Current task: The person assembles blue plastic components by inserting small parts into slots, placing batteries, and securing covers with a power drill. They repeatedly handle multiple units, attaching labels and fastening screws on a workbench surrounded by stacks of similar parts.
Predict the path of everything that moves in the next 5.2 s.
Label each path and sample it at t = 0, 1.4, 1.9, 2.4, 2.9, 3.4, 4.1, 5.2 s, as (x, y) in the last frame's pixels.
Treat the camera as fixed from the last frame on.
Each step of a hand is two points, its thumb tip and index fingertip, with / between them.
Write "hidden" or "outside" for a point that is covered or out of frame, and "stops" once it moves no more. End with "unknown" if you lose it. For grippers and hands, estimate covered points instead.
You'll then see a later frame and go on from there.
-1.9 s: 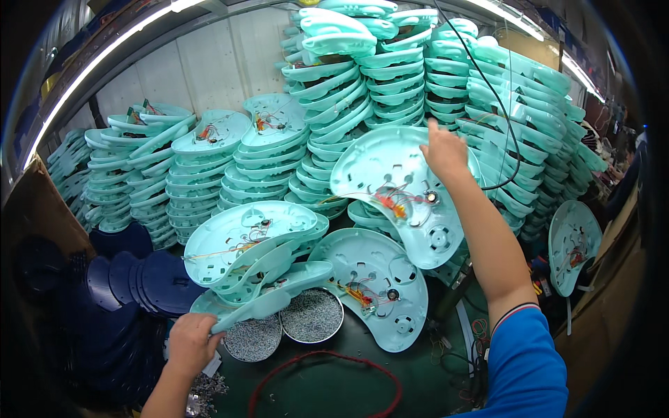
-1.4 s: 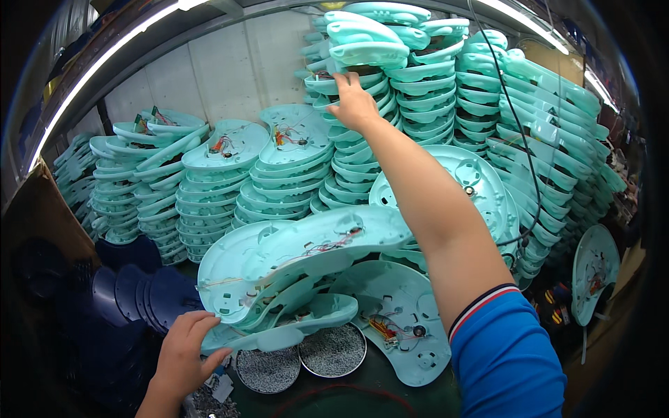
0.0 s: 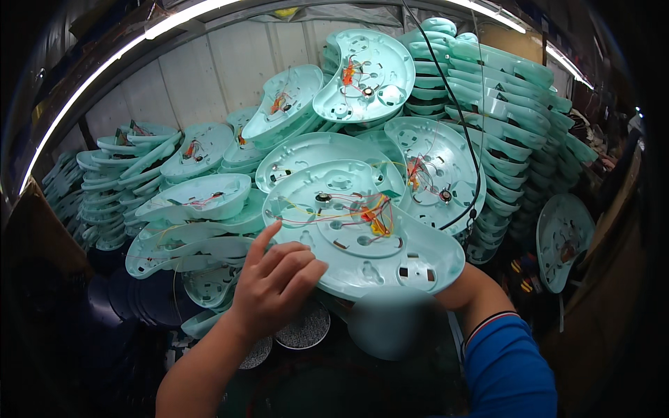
teal plastic shell with wiring and green circuit board: (361, 228) (309, 396) (303, 400) (321, 386) stops
dark blue plastic cover: hidden (134, 353) (134, 353) (113, 344) (119, 351) outside outside outside
left hand: (310, 277)/(312, 266) outside/(246, 408) (253, 417)/(247, 404) (126, 352)/(105, 329) (101, 343)/(91, 320) outside outside outside
right hand: (359, 214)/(348, 215) (360, 411)/(356, 405) (316, 361)/(310, 359) (272, 408)/(268, 401) (265, 406)/(268, 403) (255, 417)/outside outside outside

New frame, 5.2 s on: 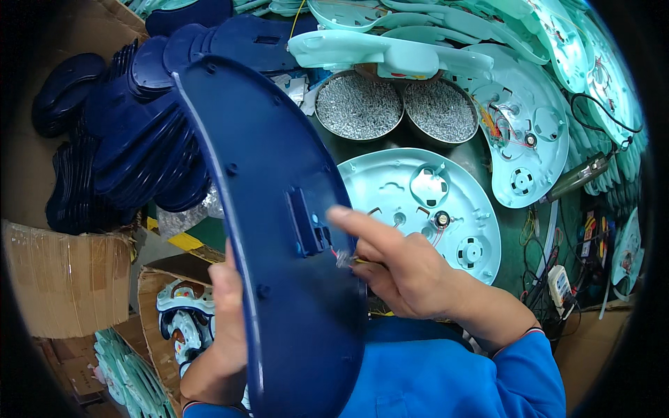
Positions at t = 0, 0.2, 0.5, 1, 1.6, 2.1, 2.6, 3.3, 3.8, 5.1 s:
dark blue plastic cover: (293, 240) (301, 237) (307, 236) (300, 242) (298, 248) (385, 191) (403, 166) (371, 198) (391, 195) (488, 178)
small metal battery contact: hidden hidden hidden hidden hidden hidden (226, 221) (320, 211) (363, 200) hidden
left hand: (198, 253)/(276, 218) (224, 259)/(288, 214) (256, 287)/(300, 225) (248, 300)/(290, 221) (240, 280)/(279, 237) (395, 318)/(370, 242) (232, 222)/(226, 222) (309, 221)/(315, 210) (346, 197)/(326, 164) (465, 304)/(465, 198)
right hand: (362, 269)/(337, 220) (347, 249)/(336, 203) (337, 238)/(337, 221) (344, 262)/(345, 246) (341, 274)/(346, 253) (466, 213)/(396, 183) (490, 145)/(423, 144) (451, 171)/(374, 184) (467, 190)/(380, 204) (506, 190)/(502, 180)

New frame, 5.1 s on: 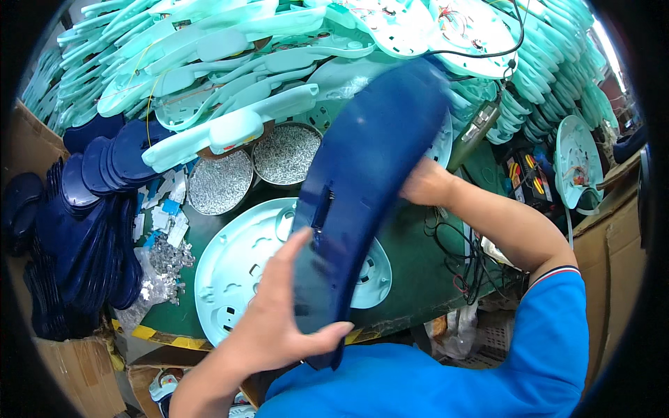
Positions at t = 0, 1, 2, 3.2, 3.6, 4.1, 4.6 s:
dark blue plastic cover: (355, 193) (433, 214) (269, 236) (266, 233) (266, 233) (266, 233) (277, 274)
yellow and black battery pack: hidden hidden (264, 225) (261, 217) (273, 202) (307, 201) (342, 199)
left hand: (342, 324)/(304, 231) (317, 309)/(335, 253) (267, 294)/(257, 275) (314, 333)/(334, 319) (291, 318)/(299, 295) (284, 310)/(292, 302) (200, 300)/(183, 297)
right hand: (396, 192)/(390, 184) (425, 122)/(404, 107) (277, 226)/(272, 207) (276, 218)/(266, 204) (289, 204)/(291, 187) (380, 169)/(379, 170) (336, 237)/(355, 198)

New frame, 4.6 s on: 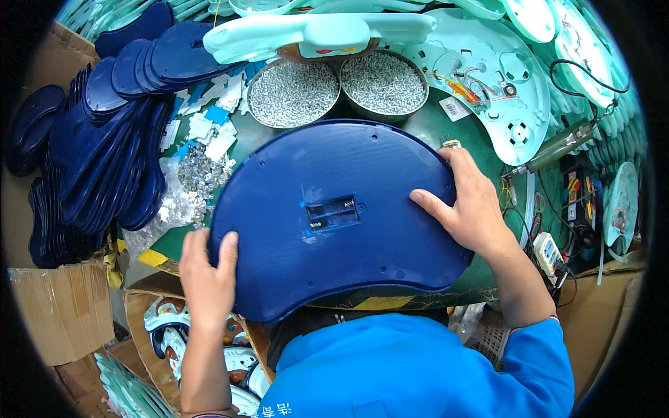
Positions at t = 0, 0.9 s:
left hand: (231, 235)/(209, 229) (276, 159)/(259, 170)
right hand: (417, 190)/(442, 153) (381, 140)/(411, 147)

